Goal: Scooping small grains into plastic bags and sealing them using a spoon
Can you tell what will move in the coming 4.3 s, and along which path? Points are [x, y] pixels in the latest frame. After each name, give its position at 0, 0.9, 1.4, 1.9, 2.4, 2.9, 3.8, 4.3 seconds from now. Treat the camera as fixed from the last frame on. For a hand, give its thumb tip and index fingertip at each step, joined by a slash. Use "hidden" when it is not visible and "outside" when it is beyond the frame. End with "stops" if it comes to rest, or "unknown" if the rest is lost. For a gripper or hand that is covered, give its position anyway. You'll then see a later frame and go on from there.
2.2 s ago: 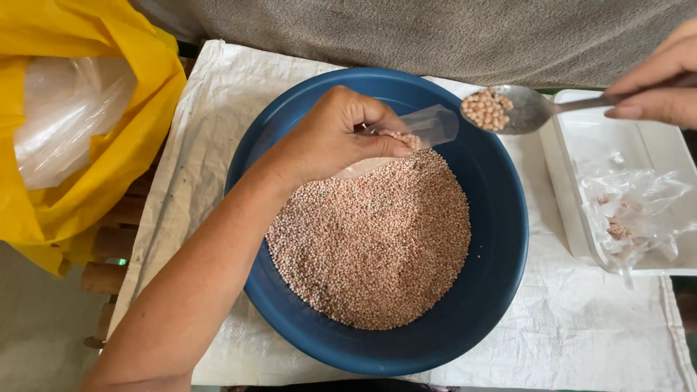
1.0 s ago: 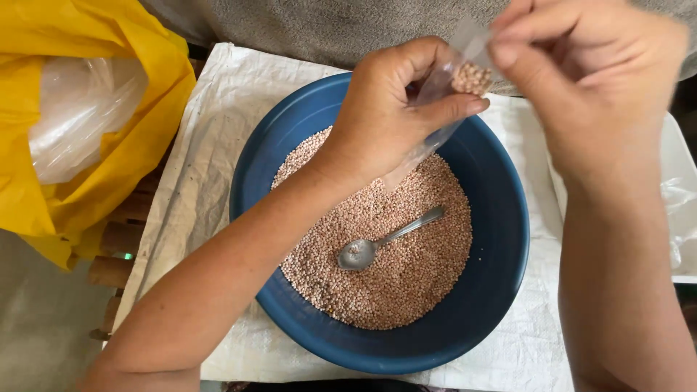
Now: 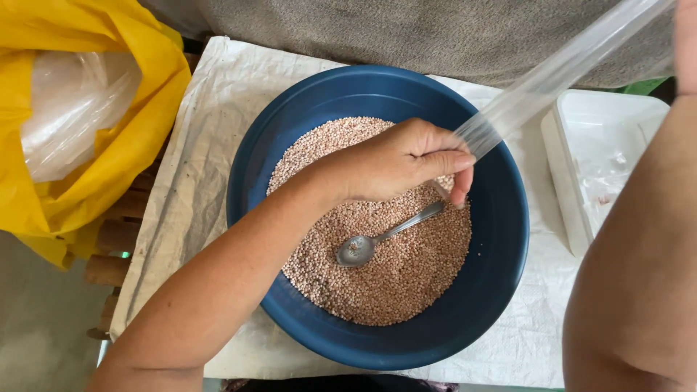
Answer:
narrow clear plastic bag: [539, 89] [491, 92] [499, 98] [506, 106] [504, 101] [506, 117] [388, 41] [399, 81]
left hand: [474, 160]/[468, 194] [449, 161]/[446, 191] [430, 183]/[424, 210] [444, 178]/[434, 209] [441, 182]/[431, 212] [429, 201]/[422, 227] [412, 9]/[411, 33] [427, 74]/[402, 65]
right hand: [580, 8]/[503, 27] [446, 115]/[391, 119] [551, 17]/[486, 34] [593, 34]/[480, 19] [537, 28]/[469, 53] unknown

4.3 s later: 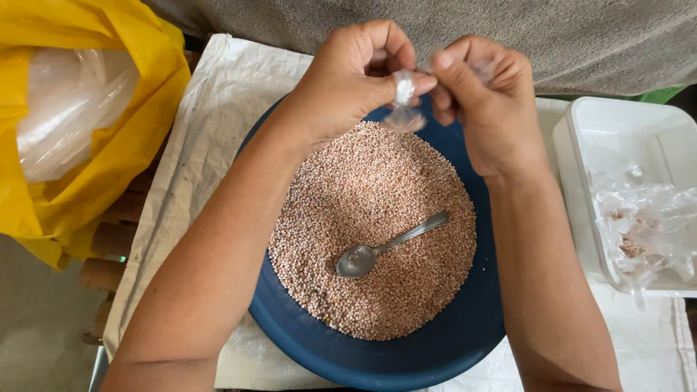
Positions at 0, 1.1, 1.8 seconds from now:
narrow clear plastic bag: [406, 87] [430, 59] [413, 50]
left hand: [436, 81]/[410, 70] [440, 53]/[429, 75] [418, 34]/[419, 52]
right hand: [439, 54]/[442, 79] [432, 61]/[439, 67] [429, 63]/[428, 64]

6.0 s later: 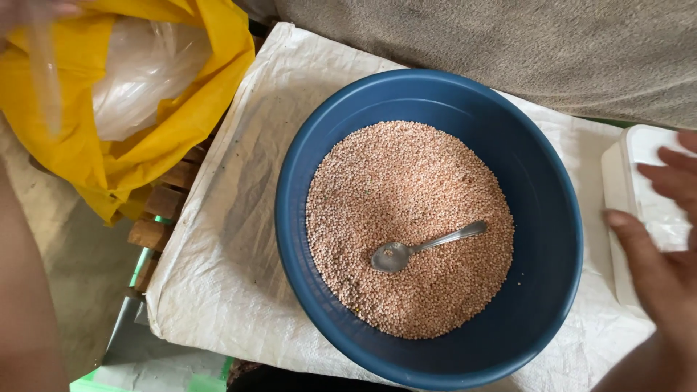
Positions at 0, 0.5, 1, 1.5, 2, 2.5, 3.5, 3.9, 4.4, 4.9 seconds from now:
metal spoon: [423, 246] [425, 248] [443, 265] [656, 159] [621, 128] [577, 197] [441, 257] stops
narrow clear plastic bag: [44, 60] [419, 81] [440, 138] [450, 151] [453, 151] [435, 148] [513, 124] [523, 107] [577, 117] [562, 119]
left hand: [46, 16]/[47, 2] [460, 43]/[457, 10] [457, 145]/[459, 126] [452, 158]/[459, 132] [453, 160]/[460, 138] [455, 153]/[462, 134] [463, 170]/[482, 149] [519, 160]/[547, 142] [504, 206]/[506, 234] [480, 210]/[466, 244]
right hand: [611, 207]/[648, 171] [455, 247]/[454, 242] [465, 265]/[457, 260] outside outside/[694, 111] [644, 196]/[644, 184] [548, 36]/[579, 35] [543, 45]/[594, 59] outside [488, 191]/[435, 128]

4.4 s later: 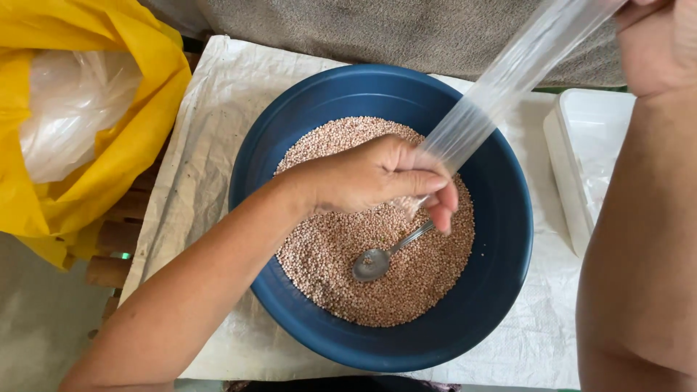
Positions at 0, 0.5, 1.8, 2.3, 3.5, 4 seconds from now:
narrow clear plastic bag: [501, 93] [480, 97] [462, 138] [466, 107] [452, 117] [424, 90]
left hand: [443, 188]/[450, 214] [423, 195]/[418, 230] [394, 206]/[394, 237] [382, 160]/[388, 185] [379, 203]/[380, 232] [377, 118]/[375, 108]
right hand: outside/[637, 5] [419, 176]/[370, 121] [580, 18]/[559, 10] [647, 16]/[540, 22] outside/[531, 51] [482, 28]/[460, 89]

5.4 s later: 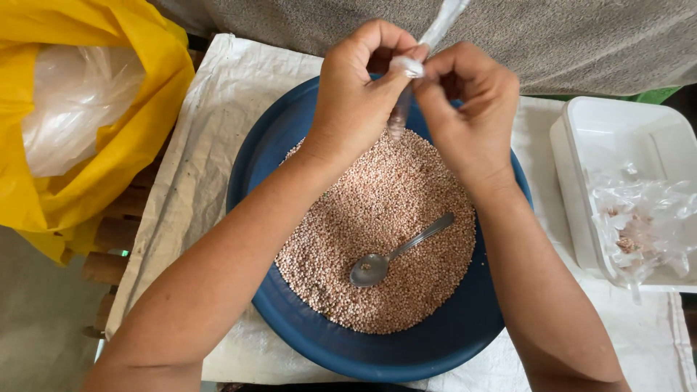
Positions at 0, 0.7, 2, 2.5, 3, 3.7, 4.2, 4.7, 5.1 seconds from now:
metal spoon: [399, 252] [399, 252] [399, 252] [399, 252] [399, 252] [399, 252] [399, 252] [395, 236] [394, 265]
narrow clear plastic bag: [409, 68] [430, 58] [442, 71] hidden hidden hidden hidden hidden hidden
narrow clear plastic bag: hidden hidden hidden hidden [115, 46] [389, 153] [364, 133] [364, 132] [365, 148]
left hand: [423, 54]/[414, 61] [424, 65]/[433, 59] [426, 110]/[418, 110] [52, 72]/[85, 78] [100, 37]/[97, 38] [377, 178]/[384, 108] [393, 124]/[372, 100] [382, 121]/[374, 90] [397, 148]/[389, 89]
right hand: [419, 73]/[422, 89] [436, 67]/[433, 60] [488, 32]/[493, 46] unknown

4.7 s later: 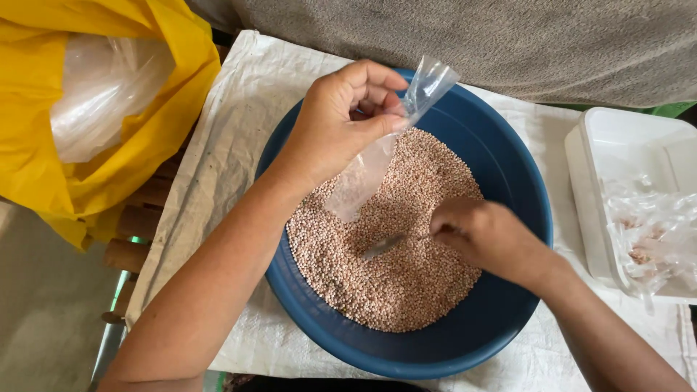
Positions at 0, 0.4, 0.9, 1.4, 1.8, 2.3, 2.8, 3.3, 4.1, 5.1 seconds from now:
metal spoon: [409, 236] [409, 264] [564, 174] [572, 145] [565, 128] [543, 109] [457, 268] [568, 125] [407, 241] [537, 155]
narrow clear plastic bag: [390, 133] [390, 148] [405, 153] [411, 158] [411, 158] [406, 159] [399, 158] [404, 158] [375, 186] [374, 189]
left hand: [408, 122]/[402, 92] [421, 150]/[417, 91] [418, 153]/[433, 107] [421, 159]/[440, 119] [422, 162]/[442, 119] [424, 156]/[439, 97] [414, 149]/[437, 100] [420, 148]/[435, 100] [402, 144]/[411, 132] [411, 158]/[414, 155]
right hand: [436, 239]/[435, 239] [426, 265]/[420, 264] [608, 187]/[594, 168] [619, 156]/[604, 136] [608, 137]/[596, 119] [603, 115]/[593, 100] [471, 267]/[473, 268] [619, 132]/[613, 124] [427, 251]/[415, 231] [570, 169]/[551, 154]

